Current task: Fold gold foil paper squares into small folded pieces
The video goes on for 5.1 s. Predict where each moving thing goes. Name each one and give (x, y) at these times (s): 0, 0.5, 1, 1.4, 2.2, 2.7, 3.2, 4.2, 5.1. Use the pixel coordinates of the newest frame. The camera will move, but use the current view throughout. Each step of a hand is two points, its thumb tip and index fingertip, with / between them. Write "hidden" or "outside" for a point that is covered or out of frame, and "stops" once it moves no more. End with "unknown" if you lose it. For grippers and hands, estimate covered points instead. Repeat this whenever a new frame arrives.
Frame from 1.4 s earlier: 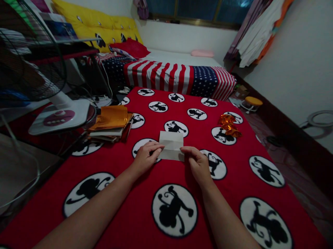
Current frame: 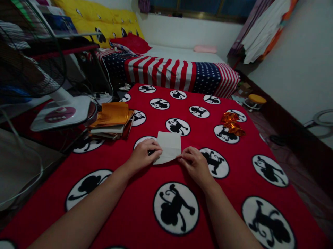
left hand: (162, 151)/(163, 152) (163, 151)/(163, 154) (162, 152)/(158, 154) (161, 148)/(157, 152) (158, 148)/(155, 152) (158, 147)/(155, 152) (158, 148)/(156, 152) (159, 148)/(161, 147) (166, 152)/(163, 151)
right hand: (179, 158)/(177, 160) (181, 154)/(182, 158) (180, 152)/(182, 157) (180, 151)/(183, 157) (181, 149)/(184, 156) (181, 149)/(183, 156) (180, 149)/(183, 156) (180, 149)/(185, 155) (178, 149)/(180, 150)

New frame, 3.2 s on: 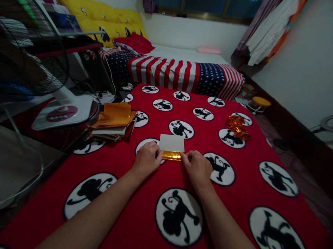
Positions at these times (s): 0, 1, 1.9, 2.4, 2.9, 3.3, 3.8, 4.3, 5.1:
left hand: (160, 151)/(158, 156) (162, 152)/(163, 150) (169, 156)/(165, 154) (168, 156)/(165, 154) (167, 156)/(165, 154) (174, 156)/(165, 154) (163, 157)/(166, 153) (162, 156)/(166, 153) (169, 157)/(165, 154)
right hand: (184, 153)/(186, 160) (184, 153)/(189, 159) (181, 153)/(183, 154) (173, 156)/(183, 153) (187, 160)/(182, 154) (188, 159)/(182, 154) (188, 158)/(182, 153) (172, 155)/(183, 154) (182, 156)/(183, 154)

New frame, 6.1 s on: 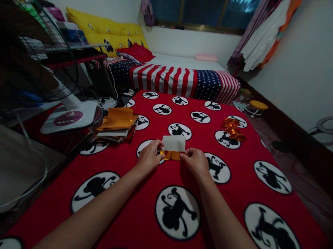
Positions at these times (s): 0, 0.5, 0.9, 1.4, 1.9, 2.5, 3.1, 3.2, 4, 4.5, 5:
gold foil paper square with white back: (173, 147) (179, 146) (179, 145) (179, 145) (178, 145) (178, 146) (179, 145) (178, 145) (178, 146) (182, 145) (184, 146)
left hand: (163, 155)/(163, 147) (170, 151)/(173, 153) (169, 151)/(173, 151) (177, 155)/(181, 155) (181, 175)/(180, 153) (178, 173)/(179, 153) (178, 172)/(179, 152) (178, 172)/(179, 153) (177, 172)/(179, 153) (173, 165)/(171, 149) (175, 156)/(178, 145)
right hand: (183, 155)/(184, 158) (187, 153)/(186, 148) (165, 169)/(171, 150) (176, 169)/(184, 152) (178, 168)/(184, 152) (179, 168)/(180, 152) (179, 165)/(177, 150) (182, 165)/(181, 151) (173, 168)/(182, 152) (185, 164)/(187, 149) (190, 158)/(190, 152)

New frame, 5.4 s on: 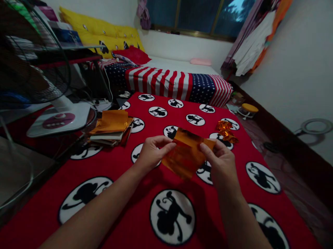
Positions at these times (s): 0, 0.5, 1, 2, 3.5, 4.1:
gold foil paper square with white back: (186, 154) (173, 164) (176, 164) (175, 164) stops
left hand: (175, 146)/(174, 147) (171, 149)/(167, 145) (171, 155)/(171, 148) (173, 159)/(174, 149) (172, 164)/(174, 154) (172, 162)/(174, 155)
right hand: (200, 146)/(200, 144) (186, 155)/(191, 145) (184, 158)/(185, 151) (182, 159)/(182, 153) (177, 165)/(178, 155) (179, 164)/(179, 154)

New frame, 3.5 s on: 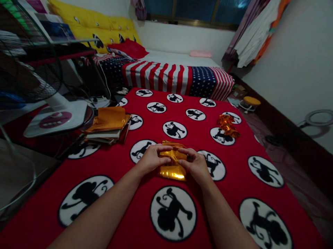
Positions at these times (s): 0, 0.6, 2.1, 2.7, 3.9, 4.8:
gold foil paper square with white back: (173, 161) (173, 160) (172, 153) (172, 154) (172, 156) (174, 153)
left hand: (171, 160)/(173, 149) (172, 157)/(173, 151) (169, 151)/(170, 150) (167, 149)/(167, 148) (168, 150)/(167, 141) (169, 154)/(171, 152)
right hand: (177, 161)/(178, 151) (178, 160)/(179, 149) (185, 153)/(186, 150) (185, 152)/(187, 151) (184, 153)/(186, 147) (182, 156)/(185, 144)

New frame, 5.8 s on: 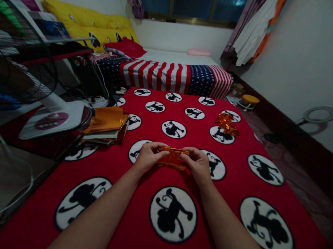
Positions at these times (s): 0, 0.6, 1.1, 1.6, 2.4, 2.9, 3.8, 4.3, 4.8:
gold foil paper square with white back: (172, 158) (173, 158) (173, 159) (175, 160) (172, 159) (172, 161) (172, 166) stops
left hand: (170, 153)/(170, 149) (170, 152)/(170, 150) (169, 150)/(170, 150) (174, 153)/(175, 151) (172, 152)/(172, 151) (172, 152)/(173, 150) (176, 157)/(177, 156) (175, 154)/(177, 153) (174, 154)/(177, 154)

